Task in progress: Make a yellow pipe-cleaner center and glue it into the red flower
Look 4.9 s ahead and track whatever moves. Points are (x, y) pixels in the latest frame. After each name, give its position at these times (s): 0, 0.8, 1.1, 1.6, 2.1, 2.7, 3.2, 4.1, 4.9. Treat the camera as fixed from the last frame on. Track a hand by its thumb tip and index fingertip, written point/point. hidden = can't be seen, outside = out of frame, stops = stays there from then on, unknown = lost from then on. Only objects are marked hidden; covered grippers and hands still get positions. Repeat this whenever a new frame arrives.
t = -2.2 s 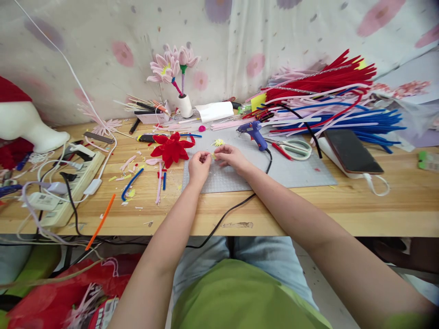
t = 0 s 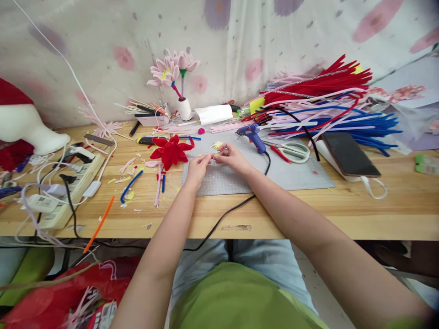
right hand: (213, 157)/(219, 151) (216, 160)/(219, 153) (215, 159)/(219, 153) (215, 160)/(219, 153) (220, 154)/(222, 154) (211, 156)/(216, 160) (213, 156)/(217, 160) (208, 160)/(211, 160) (218, 159)/(217, 156)

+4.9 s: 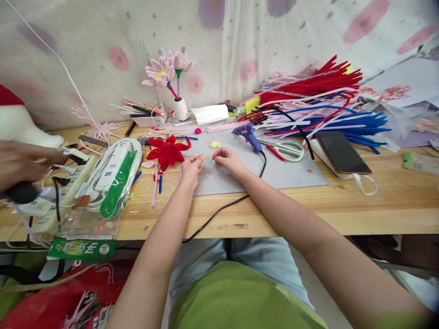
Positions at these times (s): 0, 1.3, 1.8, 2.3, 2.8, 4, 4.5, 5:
blue hot glue gun: (248, 135) (248, 135) (248, 135) (248, 135) (247, 132) (230, 153) stops
right hand: (215, 159)/(214, 156) (206, 160)/(212, 154) (208, 160)/(214, 154) (225, 161)/(228, 157) (242, 141)/(249, 138) (224, 161)/(224, 157) stops

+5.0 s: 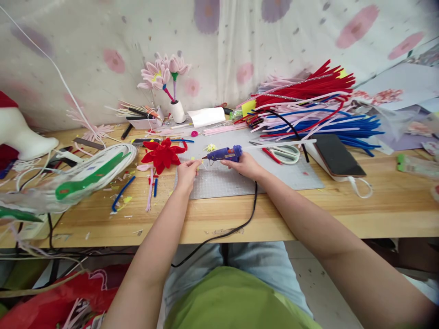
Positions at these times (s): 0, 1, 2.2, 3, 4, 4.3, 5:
blue hot glue gun: (227, 154) (245, 142) stops
small yellow pipe-cleaner piece: (201, 160) (200, 160) (199, 160) (198, 156) (210, 148) hidden hidden
left hand: (203, 159)/(200, 162) (204, 157)/(199, 160) (199, 154)/(200, 159) (201, 153)/(198, 156) (213, 152)/(204, 150) (201, 146)/(200, 150) (202, 148)/(204, 142)
right hand: (220, 162)/(222, 160) (236, 146)/(239, 151) (200, 161)/(204, 162) (231, 160)/(232, 162) (225, 166)/(229, 167) (225, 166)/(229, 168) (230, 158)/(227, 157)

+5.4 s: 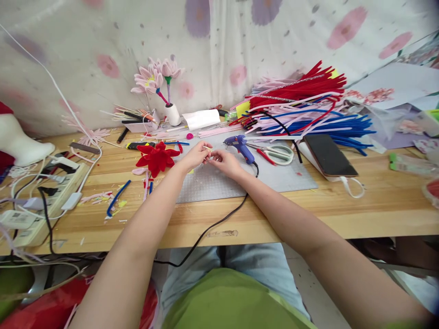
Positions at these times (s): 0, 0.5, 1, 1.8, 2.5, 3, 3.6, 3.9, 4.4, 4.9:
left hand: (211, 153)/(212, 148) (216, 161)/(213, 153) (203, 162)/(200, 157) (206, 164)/(200, 154) (178, 158)/(179, 161) (193, 162)/(193, 160) (207, 160)/(205, 160) (215, 159)/(212, 160) (213, 160)/(212, 161) (214, 162)/(210, 153)
right hand: (209, 161)/(209, 159) (212, 153)/(216, 157) (218, 149)/(222, 153) (216, 152)/(219, 156) (220, 157)/(219, 161) (245, 153)/(256, 156) (237, 146)/(241, 146) (236, 147)/(240, 145) (238, 149)/(246, 147) (221, 162)/(218, 152)

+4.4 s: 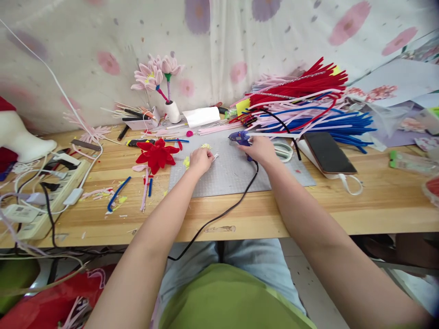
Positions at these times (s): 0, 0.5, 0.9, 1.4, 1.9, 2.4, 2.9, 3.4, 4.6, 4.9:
short thin white stick: hidden hidden hidden hidden hidden (202, 157) (203, 156) (182, 151) (194, 161) (196, 159)
left hand: (213, 157)/(211, 158) (213, 159)/(209, 151) (213, 159)/(209, 149) (204, 153)/(200, 147) (209, 156)/(210, 157) (195, 150)/(196, 151) (201, 153)/(201, 155) (183, 152)/(184, 165) (194, 159)/(190, 157) (195, 161)/(190, 158)
right hand: (237, 147)/(245, 144) (220, 160)/(217, 149) (217, 158)/(215, 149) (217, 159)/(216, 150) (217, 158)/(216, 149) (220, 158)/(215, 148) (216, 153)/(218, 147) (208, 156)/(208, 151) (236, 150)/(243, 147) (231, 145)/(233, 148)

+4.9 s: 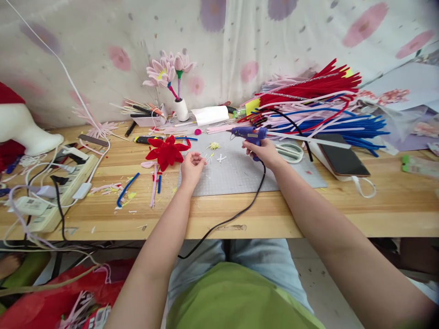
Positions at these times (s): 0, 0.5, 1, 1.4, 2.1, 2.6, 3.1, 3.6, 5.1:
blue hot glue gun: (250, 135) (232, 151) (231, 152) (231, 151) (251, 138) stops
small yellow pipe-cleaner piece: (199, 161) (199, 161) (199, 161) (199, 161) (199, 161) (199, 161) (199, 163) (213, 157) (213, 158)
short thin white stick: (205, 157) (206, 157) (206, 158) (206, 157) (200, 156) (188, 156) (187, 157) (203, 159) (207, 159)
left hand: (204, 159)/(199, 156) (207, 158)/(198, 156) (206, 159)/(199, 156) (208, 159)/(199, 156) (202, 155)/(191, 155) (187, 154)/(179, 154) (188, 153)/(180, 155) (205, 158)/(196, 157) (210, 159)/(202, 157)
right hand: (242, 143)/(243, 147) (227, 159)/(235, 163) (226, 161)/(228, 160) (227, 160)/(229, 159) (243, 142)/(249, 147) (246, 161)/(253, 160) (200, 167)/(202, 166) (214, 160)/(218, 156) (214, 162)/(213, 157)

